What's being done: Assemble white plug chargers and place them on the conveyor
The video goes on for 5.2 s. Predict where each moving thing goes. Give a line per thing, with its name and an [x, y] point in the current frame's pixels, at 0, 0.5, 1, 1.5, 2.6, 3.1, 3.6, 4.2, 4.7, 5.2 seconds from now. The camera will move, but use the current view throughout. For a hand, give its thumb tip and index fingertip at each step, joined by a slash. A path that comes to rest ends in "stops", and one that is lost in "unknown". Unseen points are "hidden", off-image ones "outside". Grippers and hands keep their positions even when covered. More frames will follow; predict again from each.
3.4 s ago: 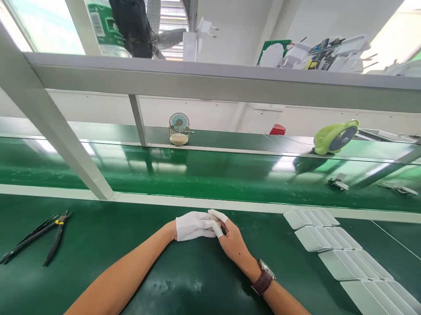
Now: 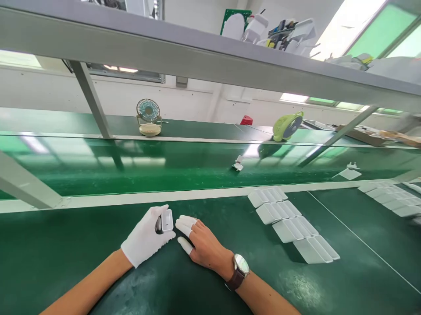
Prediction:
white plastic charger housing: [166, 220] [169, 219] [172, 219] [171, 219] [170, 214] [164, 218] [167, 226] [166, 233] stops
circuit board with white plug cap: [238, 164] [238, 164] [217, 163] [207, 187] [168, 247] [163, 255] [145, 260] [136, 264] stops
left hand: [169, 231]/[166, 206] [172, 231]/[163, 203] [170, 230]/[164, 204] [169, 230]/[164, 205] [175, 235]/[165, 204] [167, 234]/[162, 211] [170, 237]/[168, 211] [171, 240]/[171, 217] stops
right hand: [182, 238]/[173, 221] [199, 206]/[197, 195] [216, 166]/[219, 163] [220, 183]/[216, 177] [196, 224]/[191, 207] [193, 228]/[193, 204] [191, 238]/[185, 215] [188, 241]/[179, 219] stops

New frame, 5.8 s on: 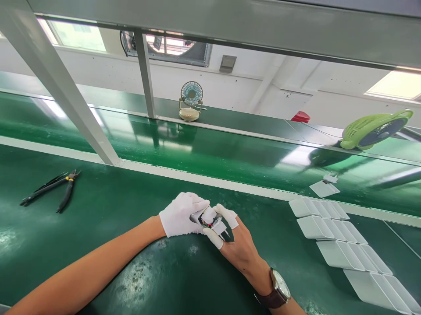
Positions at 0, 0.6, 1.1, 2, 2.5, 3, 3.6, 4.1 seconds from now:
white plastic charger housing: [201, 210] [203, 209] [204, 211] [187, 211] [194, 214] [203, 211] [208, 209] [206, 212]
circuit board with white plug cap: [210, 217] [203, 201] [205, 203] [195, 204] [195, 215] [198, 210] [218, 194] [206, 203]
right hand: [212, 227]/[216, 203] [215, 220]/[208, 205] [213, 218]/[205, 207] [207, 215]/[199, 208] [204, 217]/[197, 205] [202, 216]/[199, 202] [213, 207]/[207, 197] [213, 203]/[201, 205]

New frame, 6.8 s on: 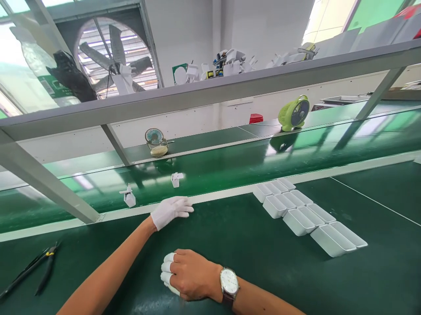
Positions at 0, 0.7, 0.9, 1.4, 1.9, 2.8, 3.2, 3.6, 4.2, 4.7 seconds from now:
white plastic charger housing: [298, 222] [298, 222] [298, 222] [298, 222] [298, 222] [174, 215] [176, 215] [177, 216] [181, 221] [182, 221]
left hand: [184, 198]/[189, 199] [192, 220]/[196, 209] [208, 239]/[213, 228] [254, 231]/[258, 220] [304, 252]/[299, 246] [172, 216]/[174, 202] [185, 217]/[179, 201] [184, 218]/[182, 206] [183, 223]/[183, 206] [182, 225]/[181, 204]
right hand: [168, 282]/[173, 279] [169, 280]/[174, 281] [169, 281]/[171, 279] [170, 282]/[172, 282] [172, 278]/[176, 282] [172, 270]/[172, 272] [171, 272]/[172, 275] [170, 271]/[170, 274] [171, 275]/[170, 273] [172, 275]/[166, 272]

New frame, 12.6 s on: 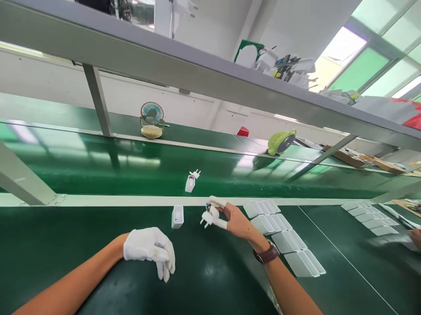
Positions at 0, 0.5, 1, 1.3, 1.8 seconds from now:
white plastic charger housing: [178, 216] [178, 216] [178, 216] [177, 216] [170, 227]
circuit board with white plug cap: [210, 214] [203, 265] [198, 290] [198, 295] [200, 242]
left hand: [170, 257]/[171, 268] [183, 266]/[188, 241] [194, 277]/[195, 250] [183, 234]/[178, 206] [174, 240]/[175, 214]
right hand: [213, 216]/[209, 196] [204, 266]/[204, 242] [213, 281]/[203, 256] [202, 278]/[196, 247] [199, 232]/[196, 208]

